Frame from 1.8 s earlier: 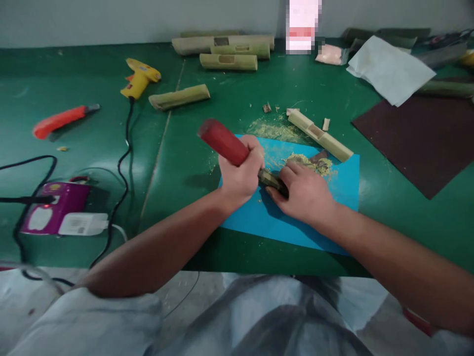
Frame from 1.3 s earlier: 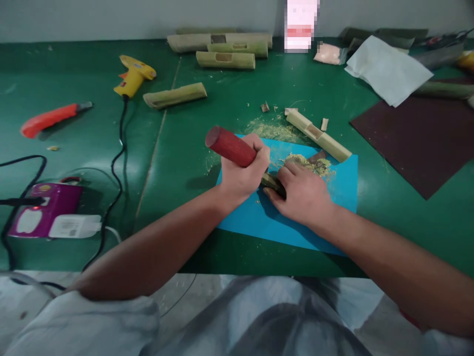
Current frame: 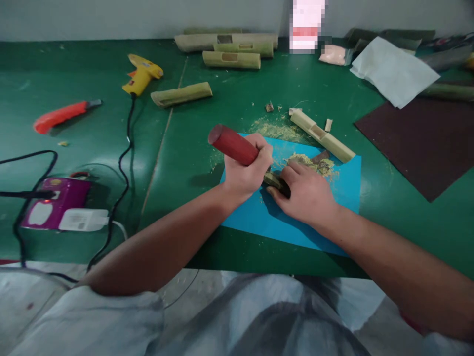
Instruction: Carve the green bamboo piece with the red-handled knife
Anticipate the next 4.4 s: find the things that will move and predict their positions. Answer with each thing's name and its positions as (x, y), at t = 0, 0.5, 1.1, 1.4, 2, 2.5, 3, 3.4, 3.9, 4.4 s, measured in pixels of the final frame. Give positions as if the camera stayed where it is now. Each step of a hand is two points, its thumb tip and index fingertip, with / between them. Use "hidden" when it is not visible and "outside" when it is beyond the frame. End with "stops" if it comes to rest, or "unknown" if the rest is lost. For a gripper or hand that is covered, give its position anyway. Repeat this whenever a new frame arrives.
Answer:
red-handled carving knife: (240, 149) (238, 148) (240, 154) (247, 156) (240, 153) (234, 145) (239, 150) (234, 156) (231, 149) (230, 147)
left hand: (272, 146)/(264, 165) (276, 150)/(260, 171) (271, 150)/(265, 166) (276, 151)/(270, 165) (269, 152)/(261, 169) (270, 140)/(264, 164) (263, 144)/(271, 165) (265, 147)/(262, 163) (263, 144)/(254, 165) (262, 140)/(258, 161)

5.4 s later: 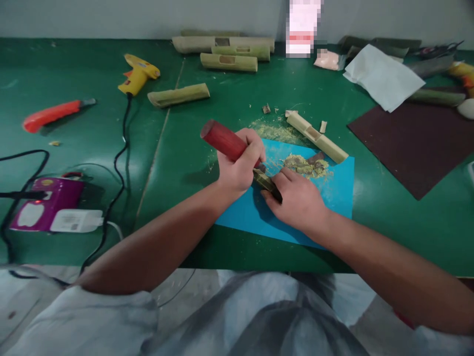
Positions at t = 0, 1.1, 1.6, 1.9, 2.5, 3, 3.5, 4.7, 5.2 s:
red-handled carving knife: (230, 145) (233, 148) (235, 146) (231, 148) (238, 152) (236, 149) (230, 144) (235, 152) (230, 147)
left hand: (265, 140)/(257, 160) (265, 139)/(260, 162) (267, 148)/(254, 171) (265, 139)/(259, 163) (267, 148)/(253, 169) (267, 142)/(261, 164) (265, 139)/(257, 160) (267, 148)/(259, 169) (261, 139)/(258, 162)

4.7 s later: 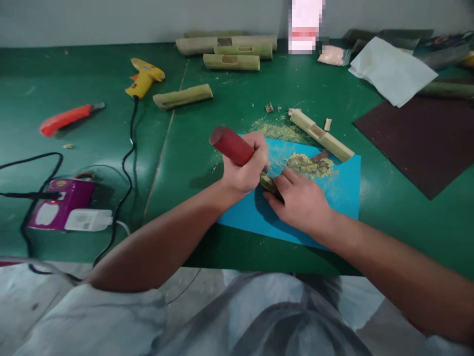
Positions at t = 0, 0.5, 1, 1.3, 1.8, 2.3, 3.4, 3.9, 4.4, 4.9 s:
red-handled carving knife: (238, 151) (233, 146) (239, 141) (226, 133) (223, 141) (229, 152) (217, 140) (242, 146) (251, 158) (252, 168)
short dark green bamboo piece: (270, 185) (270, 183) (270, 182) (270, 180) (279, 185) (282, 190) (276, 185) (280, 176) (284, 174) (288, 174)
left hand: (270, 147)/(262, 168) (264, 138)/(262, 161) (267, 145)/(257, 167) (249, 121)/(253, 151) (224, 108)/(252, 153) (237, 117)/(256, 158) (256, 127)/(248, 143) (276, 148)/(268, 156) (283, 157)/(271, 156) (281, 166)/(277, 164)
right hand: (267, 191)/(274, 189) (268, 188)/(275, 188) (269, 189)/(276, 188) (271, 188)/(279, 186) (272, 185)/(272, 185) (271, 194)/(272, 198) (277, 191)/(282, 182) (283, 182)/(286, 179) (283, 178)/(286, 177) (286, 176)/(289, 177)

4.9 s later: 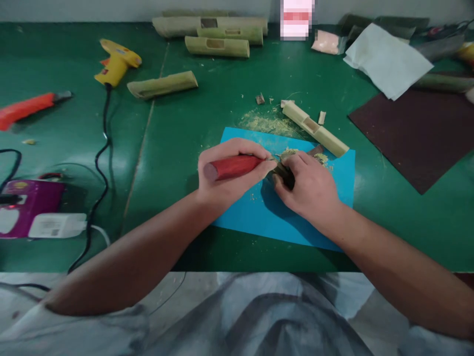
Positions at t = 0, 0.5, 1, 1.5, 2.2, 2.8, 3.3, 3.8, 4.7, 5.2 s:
red-handled carving knife: (240, 165) (237, 165) (237, 167) (236, 168) (239, 163) (242, 158) (244, 163) (233, 166) (236, 168) (242, 176)
left hand: (272, 162)/(267, 160) (265, 160)/(267, 157) (265, 162)/(267, 160) (266, 160)/(268, 163) (268, 155)/(271, 161) (269, 151)/(273, 159) (270, 152)/(272, 163) (264, 156)/(270, 164) (266, 157)/(267, 167) (268, 165)/(270, 171)
right hand: (279, 173)/(282, 173) (279, 170)/(282, 171) (279, 171)/(282, 168) (279, 172)/(282, 169) (276, 173)/(280, 172) (272, 174)/(277, 174) stops

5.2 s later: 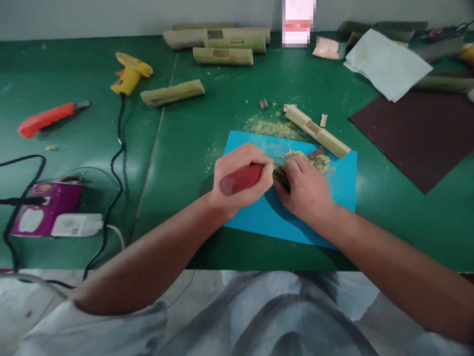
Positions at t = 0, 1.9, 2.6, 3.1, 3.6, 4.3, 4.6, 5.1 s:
red-handled carving knife: (247, 177) (220, 165) (223, 156) (216, 157) (213, 153) (241, 166) (247, 170) (250, 169)
short dark green bamboo piece: (279, 175) (270, 171) (272, 173) (269, 173) (270, 177) (280, 181) (283, 183) (284, 184)
left hand: (272, 167)/(274, 172) (247, 163)/(238, 134) (260, 150)/(260, 139) (249, 142)/(246, 126) (243, 140)/(250, 133) (279, 176)/(274, 172) (281, 180)/(277, 177) (282, 180)/(280, 177)
right hand: (274, 177)/(279, 177) (277, 178)/(275, 166) (275, 180)/(275, 168) (274, 180)/(274, 169) (279, 180)/(271, 172) (277, 184)/(274, 176) stops

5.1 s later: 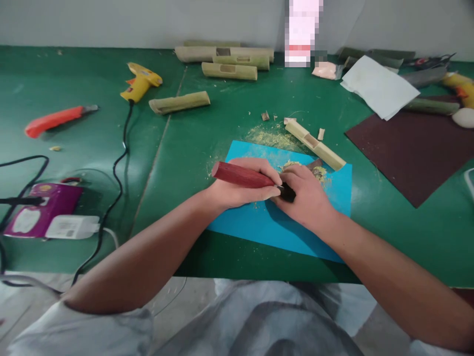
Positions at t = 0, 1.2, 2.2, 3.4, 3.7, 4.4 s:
red-handled carving knife: (250, 178) (239, 171) (245, 180) (230, 168) (230, 165) (242, 170)
short dark green bamboo piece: (282, 193) (274, 190) (277, 191) (270, 189) (269, 189) (273, 190)
left hand: (280, 190)/(279, 187) (270, 177)/(261, 184) (277, 185)/(274, 186) (266, 170)/(257, 181) (260, 163)/(259, 177) (276, 176)/(272, 181)

